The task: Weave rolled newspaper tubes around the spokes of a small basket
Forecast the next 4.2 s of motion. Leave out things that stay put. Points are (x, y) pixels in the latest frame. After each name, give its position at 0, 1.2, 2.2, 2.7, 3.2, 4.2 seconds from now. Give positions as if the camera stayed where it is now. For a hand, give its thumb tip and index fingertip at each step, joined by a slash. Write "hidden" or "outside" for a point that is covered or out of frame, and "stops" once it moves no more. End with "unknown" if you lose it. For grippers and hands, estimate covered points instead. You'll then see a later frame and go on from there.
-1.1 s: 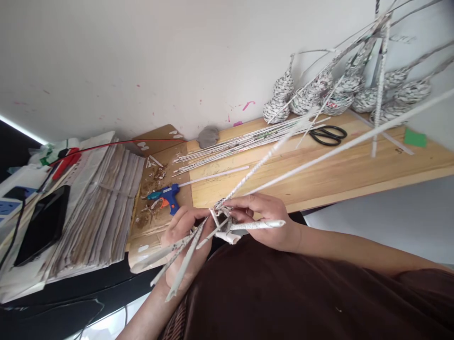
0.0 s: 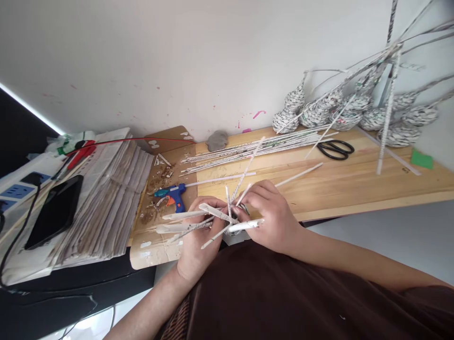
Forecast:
partly woven newspaper basket with spokes: (231, 222) (237, 221) (238, 219) (239, 220) (241, 218) (235, 216)
left hand: (227, 208)/(226, 208) (231, 213)/(239, 212) (233, 209)/(237, 211) (232, 203)/(237, 208) (230, 202)/(236, 204) (226, 203)/(231, 201)
right hand: (239, 209)/(237, 209) (246, 203)/(240, 204) (237, 198)/(236, 197) (241, 201)/(237, 203) (244, 198)/(242, 201) (242, 209)/(235, 211)

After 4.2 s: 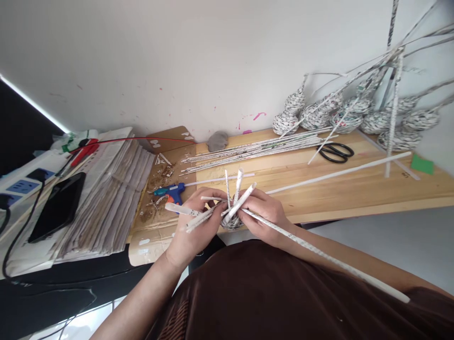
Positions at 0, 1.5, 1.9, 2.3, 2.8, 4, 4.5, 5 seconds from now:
partly woven newspaper basket with spokes: (231, 216) (227, 217) (227, 217) (225, 206) (228, 202) (237, 190) (217, 208) (202, 218)
left hand: (223, 203)/(228, 201) (224, 206)/(227, 210) (223, 206)/(222, 217) (220, 211)/(218, 192) (209, 214)/(213, 208) unknown
right hand: (239, 210)/(231, 211) (236, 211)/(230, 214) (233, 211)/(228, 213) (238, 201)/(232, 205) (243, 184)/(242, 186) (244, 172)/(246, 169) (232, 196)/(228, 192) (218, 240)/(195, 242)

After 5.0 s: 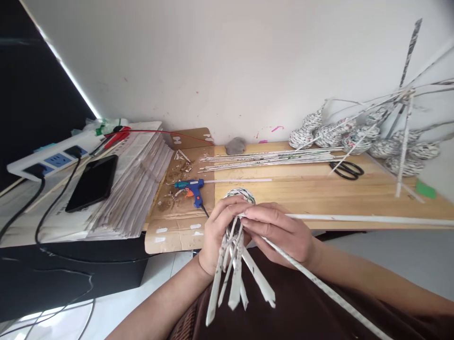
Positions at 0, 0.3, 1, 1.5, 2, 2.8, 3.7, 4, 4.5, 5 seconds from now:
partly woven newspaper basket with spokes: (239, 208) (234, 201) (236, 203) (244, 196) (244, 195) (246, 199) (242, 199) stops
left hand: (250, 225)/(254, 206) (248, 226)/(250, 208) (252, 202)/(249, 197) (250, 208)/(247, 185) (249, 197)/(243, 189) (251, 217)/(243, 191) (234, 204)/(235, 202) (232, 206)/(235, 206) (236, 209)/(239, 199) (238, 211)/(242, 205)
right hand: (253, 229)/(240, 225) (249, 231)/(238, 226) (255, 201)/(248, 200) (254, 186)/(248, 190) (260, 192)/(255, 185) (255, 189)/(251, 192) (255, 195)/(250, 195) (250, 199)/(247, 195) (251, 193)/(250, 194) (253, 195)/(252, 197)

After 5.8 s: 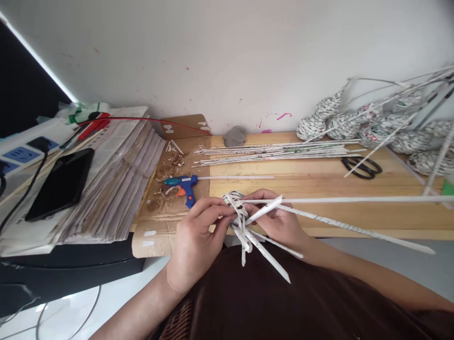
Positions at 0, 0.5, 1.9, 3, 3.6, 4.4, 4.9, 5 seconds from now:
left hand: (229, 213)/(234, 214) (232, 217)/(239, 209) (237, 217)/(246, 216) (234, 213)/(228, 201) (233, 212)/(231, 211) stops
right hand: (243, 208)/(243, 206) (246, 200)/(249, 204) (247, 206)/(246, 209) (233, 216)/(236, 205) (241, 208)/(239, 206) (246, 201)/(241, 198) (251, 193)/(248, 210) (252, 191)/(254, 213)

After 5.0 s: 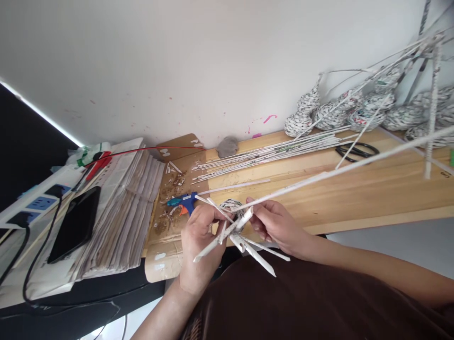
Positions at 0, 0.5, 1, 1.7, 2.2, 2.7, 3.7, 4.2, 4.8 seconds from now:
left hand: (227, 218)/(229, 221) (229, 216)/(234, 215) (230, 214)/(235, 213) (231, 214)/(224, 207) (227, 213)/(228, 209) (217, 205)/(222, 199) (217, 206)/(231, 206) (226, 214)/(235, 214) (220, 210)/(220, 209)
right hand: (245, 199)/(252, 221) (245, 213)/(239, 212) (235, 202)/(239, 204) (233, 218)/(226, 202) (236, 205)/(236, 208) (224, 194)/(226, 194) (225, 193)/(232, 194) (223, 201)/(230, 199) (229, 206)/(227, 209)

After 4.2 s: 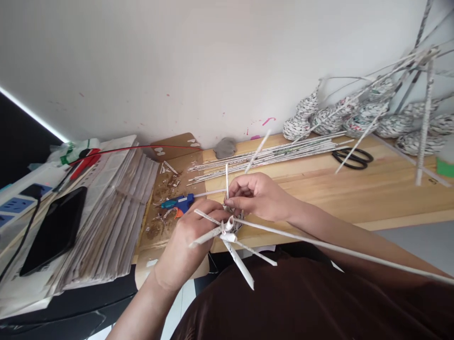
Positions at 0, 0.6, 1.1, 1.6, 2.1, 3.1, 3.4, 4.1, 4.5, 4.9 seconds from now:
partly woven newspaper basket with spokes: (231, 219) (230, 223) (227, 226) (227, 224) (229, 224) (226, 220) (221, 222) (226, 219) (226, 222) (231, 222)
left hand: (226, 219)/(235, 219) (219, 214)/(220, 214) (221, 223)/(224, 222) (221, 225)/(225, 221) (225, 223)/(227, 218) (218, 222)/(217, 219) (220, 223)/(222, 218) (218, 218)/(222, 217) (226, 227)/(232, 225) (229, 227)/(237, 224)
right hand: (223, 206)/(230, 203) (229, 210)/(228, 214) (225, 217)/(223, 219) (232, 212)/(234, 216) (236, 221)/(233, 228) (250, 212)/(238, 214) (223, 223)/(227, 220) (229, 207)/(229, 206) (232, 208)/(238, 210) (237, 214)/(237, 217)

